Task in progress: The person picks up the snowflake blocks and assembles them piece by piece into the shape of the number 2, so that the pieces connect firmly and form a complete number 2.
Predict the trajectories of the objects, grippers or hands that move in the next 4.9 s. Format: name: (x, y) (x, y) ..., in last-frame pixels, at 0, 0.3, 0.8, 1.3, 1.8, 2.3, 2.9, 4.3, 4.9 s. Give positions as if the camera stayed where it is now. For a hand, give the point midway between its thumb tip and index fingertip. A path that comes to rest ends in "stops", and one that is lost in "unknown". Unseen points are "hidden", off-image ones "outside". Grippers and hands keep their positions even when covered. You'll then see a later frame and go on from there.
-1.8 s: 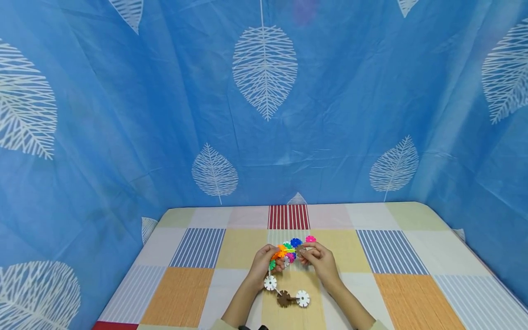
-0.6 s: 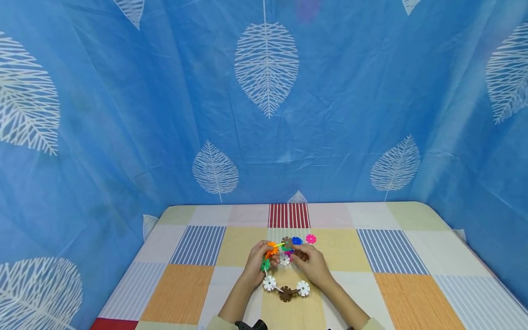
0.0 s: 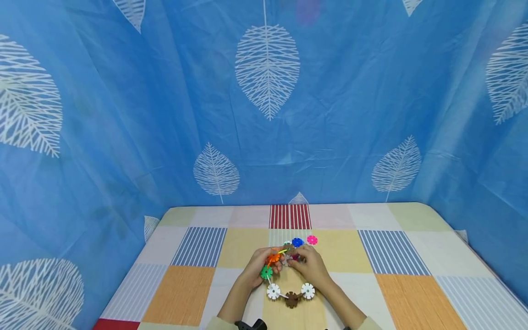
brown snowflake block: (290, 248) (287, 247) (287, 249) (288, 252) (288, 253) (281, 249) (281, 252) (281, 257) (278, 251)
white snowflake block: (286, 260) (298, 247) (299, 247) (298, 248) (296, 249) (288, 246) (288, 249) (289, 254) (284, 245)
pink snowflake block: (295, 258) (295, 258) (295, 258) (295, 258) (295, 258) (290, 258) (301, 246) (298, 250) (291, 241)
right hand: (291, 261) (300, 249) (302, 247) (301, 251) (298, 252) (291, 259) (303, 245) (299, 249) (295, 255)

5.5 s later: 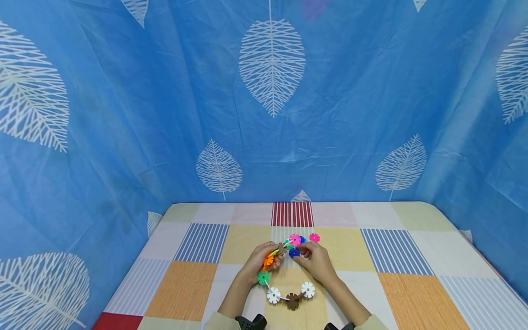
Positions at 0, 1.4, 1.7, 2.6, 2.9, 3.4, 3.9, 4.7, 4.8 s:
multicolored snowflake block chain: (266, 270) (265, 273) (265, 272) (248, 273) stops
brown snowflake block: (280, 249) (283, 254) (282, 253) (268, 258) stops
white snowflake block: (287, 244) (290, 250) (289, 249) (276, 255) stops
pink snowflake block: (295, 240) (298, 247) (297, 247) (285, 253) stops
dark blue snowflake block: (295, 252) (305, 243) (305, 243) (293, 252) (292, 251) (292, 251) (293, 250) (294, 254) (294, 254)
green snowflake block: (290, 247) (290, 247) (290, 247) (290, 247) (289, 243) (302, 241) (302, 248) (303, 253) (303, 253)
left hand: (281, 249) (282, 255) (280, 254) (268, 255) (267, 254) (267, 254) (268, 256) stops
right hand: (297, 255) (307, 245) (305, 246) (291, 243) (290, 244) (306, 240) (306, 246) (304, 250) (305, 250)

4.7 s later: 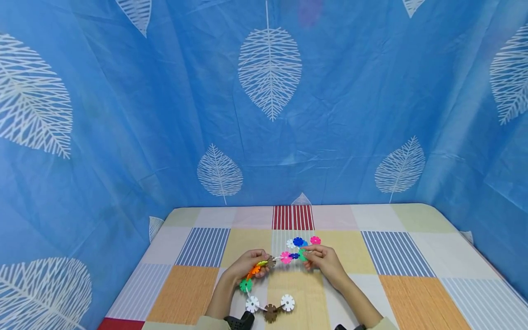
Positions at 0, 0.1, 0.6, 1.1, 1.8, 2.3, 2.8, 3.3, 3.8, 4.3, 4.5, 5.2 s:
multicolored snowflake block chain: (250, 277) (251, 277) (253, 277) (253, 278) (254, 256) (246, 255) (243, 255) (242, 255) (244, 256) (256, 257) (268, 258) (295, 241)
brown snowflake block: (271, 262) (271, 262) (271, 262) (273, 263) (273, 247) (267, 250) (263, 255) (263, 256) (264, 256) (276, 259) (289, 263) (310, 254)
white snowflake block: (278, 259) (278, 259) (279, 260) (280, 260) (281, 247) (274, 252) (271, 258) (270, 259) (271, 259) (283, 264) (296, 269) (316, 261)
pink snowflake block: (286, 258) (286, 257) (286, 257) (287, 258) (289, 248) (282, 255) (279, 261) (279, 262) (280, 262) (291, 268) (304, 274) (321, 268)
dark blue snowflake block: (295, 256) (295, 256) (295, 255) (296, 255) (297, 250) (291, 258) (287, 266) (287, 266) (288, 266) (300, 274) (312, 281) (328, 277)
green snowflake block: (303, 254) (303, 254) (303, 254) (302, 255) (305, 251) (298, 262) (295, 270) (294, 271) (295, 270) (307, 280) (320, 289) (332, 287)
dark blue snowflake block: (298, 241) (298, 241) (298, 241) (298, 241) (298, 241) (298, 241) (298, 241) (303, 248) (347, 255) (352, 254) (354, 249) (354, 249)
left hand: (270, 261) (270, 262) (271, 261) (271, 262) (265, 248) (258, 250) (254, 254) (254, 254) (255, 254) (267, 256) (279, 258) (287, 249)
right hand: (305, 252) (305, 252) (305, 253) (304, 253) (308, 250) (304, 256) (299, 238) (294, 245) (338, 248) (337, 247) (316, 253) (312, 250)

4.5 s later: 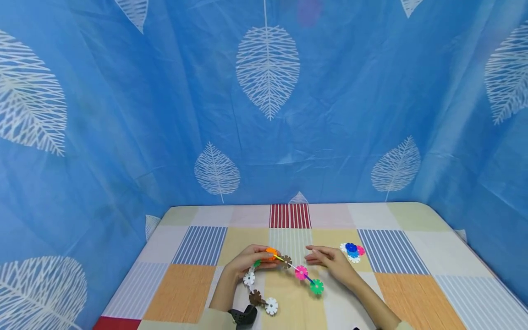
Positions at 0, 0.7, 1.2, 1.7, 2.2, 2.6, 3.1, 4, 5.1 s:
multicolored snowflake block chain: (266, 257) (292, 240) (305, 228) (309, 241) (309, 244) (309, 244) (309, 244) (310, 238) (311, 232)
brown snowflake block: (286, 262) (307, 253) (310, 247) (303, 258) (302, 259) (302, 258) (302, 258) (304, 251) (305, 242)
white snowflake block: (294, 268) (314, 260) (311, 255) (299, 265) (297, 264) (297, 263) (297, 263) (299, 255) (301, 246)
pink snowflake block: (301, 272) (318, 266) (312, 263) (295, 273) (292, 269) (292, 269) (292, 269) (295, 262) (297, 251)
dark blue snowflake block: (309, 280) (325, 276) (312, 273) (290, 280) (286, 274) (286, 273) (286, 273) (289, 265) (291, 255)
green snowflake block: (317, 287) (329, 285) (311, 283) (284, 288) (279, 279) (278, 279) (278, 279) (284, 272) (286, 262)
dark blue snowflake block: (351, 247) (351, 247) (351, 247) (351, 247) (351, 247) (351, 247) (350, 248) (337, 244) (295, 257)
left hand: (277, 256) (284, 248) (275, 234) (279, 230) (280, 225) (268, 227) (265, 248) (286, 271) (289, 260)
right hand: (313, 251) (309, 249) (314, 246) (305, 260) (310, 260) (321, 253) (354, 242) (341, 247) (300, 261)

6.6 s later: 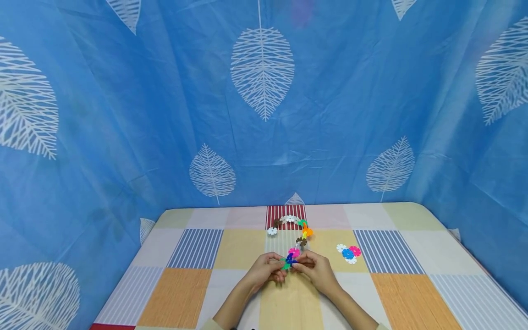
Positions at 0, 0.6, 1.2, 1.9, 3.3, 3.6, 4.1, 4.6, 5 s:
light blue snowflake block: (348, 254) (348, 254) (348, 253) (324, 251) (297, 263) stops
right hand: (297, 264) (347, 245) (349, 255) (328, 252) (301, 261) (300, 260) (326, 245) (345, 247) (345, 248)

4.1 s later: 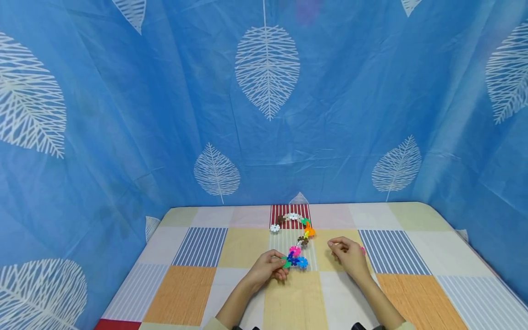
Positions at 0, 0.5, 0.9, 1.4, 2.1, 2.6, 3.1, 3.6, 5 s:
white snowflake block: (345, 248) (345, 248) (347, 247) (337, 244) (313, 258) (311, 262) stops
right hand: (331, 245) (350, 247) (349, 248) (339, 245) (315, 261) (314, 265) (315, 262) (359, 242) (359, 245)

